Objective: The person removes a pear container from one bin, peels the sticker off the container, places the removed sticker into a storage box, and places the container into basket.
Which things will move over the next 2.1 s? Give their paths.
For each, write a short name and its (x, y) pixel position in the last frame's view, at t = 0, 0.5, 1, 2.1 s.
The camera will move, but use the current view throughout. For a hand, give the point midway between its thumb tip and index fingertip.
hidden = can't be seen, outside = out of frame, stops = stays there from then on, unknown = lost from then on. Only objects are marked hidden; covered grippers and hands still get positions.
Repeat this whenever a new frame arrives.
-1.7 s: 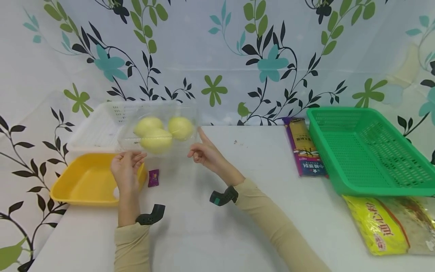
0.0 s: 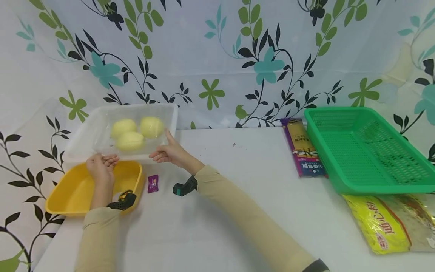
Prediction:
left hand: (99, 152) (100, 149) (106, 144) unknown

